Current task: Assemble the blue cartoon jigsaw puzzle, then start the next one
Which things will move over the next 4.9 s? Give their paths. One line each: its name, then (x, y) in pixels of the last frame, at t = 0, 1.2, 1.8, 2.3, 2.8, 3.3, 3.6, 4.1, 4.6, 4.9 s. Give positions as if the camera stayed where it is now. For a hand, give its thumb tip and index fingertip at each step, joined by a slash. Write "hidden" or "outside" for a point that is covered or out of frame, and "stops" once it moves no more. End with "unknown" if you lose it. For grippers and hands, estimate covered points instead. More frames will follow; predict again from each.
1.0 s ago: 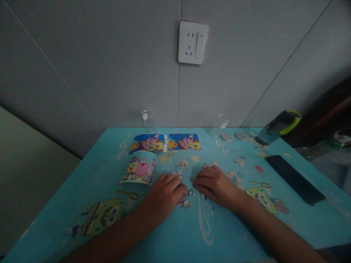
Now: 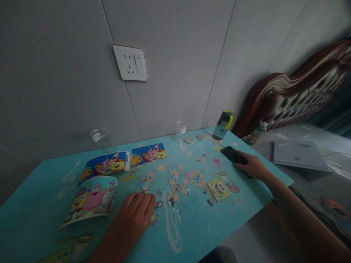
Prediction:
right hand: (236, 163)/(237, 152) (202, 175)/(198, 170) (206, 168)/(203, 165) (200, 163)/(200, 164) (162, 190)/(157, 190) (174, 182)/(172, 183) (159, 185)/(155, 186) (178, 170)/(178, 168) (183, 171)/(183, 165) (183, 168)/(184, 167)

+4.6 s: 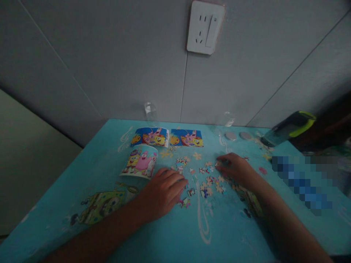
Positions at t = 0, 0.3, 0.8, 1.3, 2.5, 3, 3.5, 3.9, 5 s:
left hand: (182, 190)/(189, 184) (179, 172)/(184, 167) (186, 167)/(189, 165) (186, 167)/(188, 166) (187, 165)/(187, 165) (182, 166)/(186, 165) (175, 169)/(181, 169) (174, 169)/(186, 164) (200, 195)/(204, 191)
right hand: (218, 166)/(217, 160) (218, 163)/(218, 162) (209, 163)/(201, 159) (210, 163)/(208, 163) (221, 162)/(220, 163) (207, 179)/(203, 174) (217, 176)/(215, 175) (219, 171)/(217, 171) (217, 169)/(212, 169)

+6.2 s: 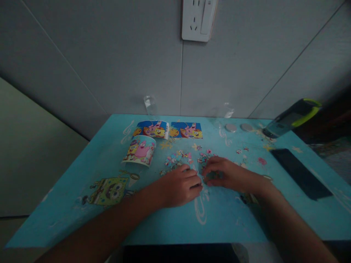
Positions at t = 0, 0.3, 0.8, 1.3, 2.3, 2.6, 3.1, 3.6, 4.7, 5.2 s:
left hand: (200, 191)/(199, 191) (199, 191)/(198, 191) (192, 183)/(192, 184) (194, 193)/(191, 194) (181, 169)/(188, 163) (181, 169)/(189, 164) (180, 168)/(186, 164) (176, 163)/(182, 161) (199, 193)/(204, 185) (196, 186)/(199, 179)
right hand: (207, 183)/(203, 178) (206, 181)/(207, 181) (202, 192)/(198, 183) (199, 184)/(198, 185) (201, 181)/(201, 182) (221, 163)/(219, 163) (222, 159)/(221, 162) (216, 176)/(215, 173) (211, 180)/(211, 181) (212, 178)/(213, 178)

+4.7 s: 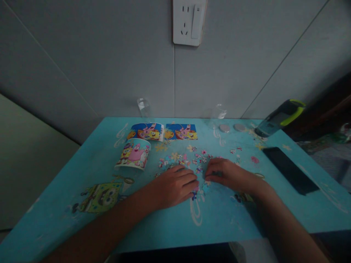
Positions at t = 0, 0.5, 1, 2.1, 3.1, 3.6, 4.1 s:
left hand: (194, 194)/(200, 186) (191, 188)/(194, 180) (166, 177)/(171, 170) (171, 178)/(173, 167) (180, 197)/(186, 184) stops
right hand: (206, 180)/(206, 181) (207, 179)/(208, 179) (206, 175)/(198, 170) (234, 168)/(230, 164) (229, 165)/(229, 164) (235, 170)/(234, 170) (233, 191)/(227, 188)

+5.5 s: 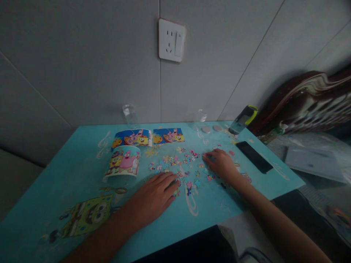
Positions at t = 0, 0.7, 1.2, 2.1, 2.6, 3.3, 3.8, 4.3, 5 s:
pile of loose jigsaw pieces: (190, 166) (190, 166) (190, 166) (190, 166) (190, 166) (190, 166) (190, 166) (184, 172) (192, 167)
left hand: (174, 195)/(181, 185) (175, 194)/(181, 185) (173, 195)/(181, 184) (162, 183)/(166, 168) (164, 182)/(166, 167) (166, 184)/(168, 167) (171, 189)/(175, 169) (172, 189)/(176, 171) (176, 190)/(179, 168)
right hand: (206, 157)/(205, 157) (211, 158)/(206, 157) (202, 162)/(199, 160) (197, 167)/(192, 166) (222, 162)/(221, 162) (212, 163)/(208, 159) (207, 161)/(205, 150) (176, 169)/(171, 154) (203, 152)/(198, 140)

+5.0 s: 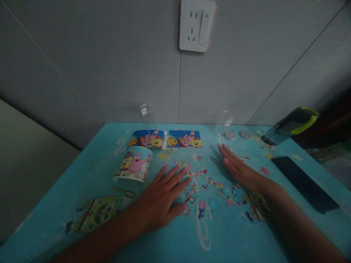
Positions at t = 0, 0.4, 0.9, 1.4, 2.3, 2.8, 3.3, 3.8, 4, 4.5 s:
pile of loose jigsaw pieces: (207, 186) (190, 185) (183, 180) (186, 182) (189, 184) stops
left hand: (186, 206)/(193, 180) (186, 226)/(195, 193) (162, 191)/(169, 183) (161, 181)/(169, 174) (153, 179)/(165, 177) (152, 179)/(165, 176) (163, 191)/(177, 188) (160, 182)/(171, 178) (164, 186)/(171, 181) (174, 195)/(173, 188)
right hand: (223, 164)/(219, 148) (210, 192)/(199, 169) (200, 197)/(187, 184) (209, 179)/(200, 162) (210, 174)/(203, 169) (210, 170)/(208, 169) stops

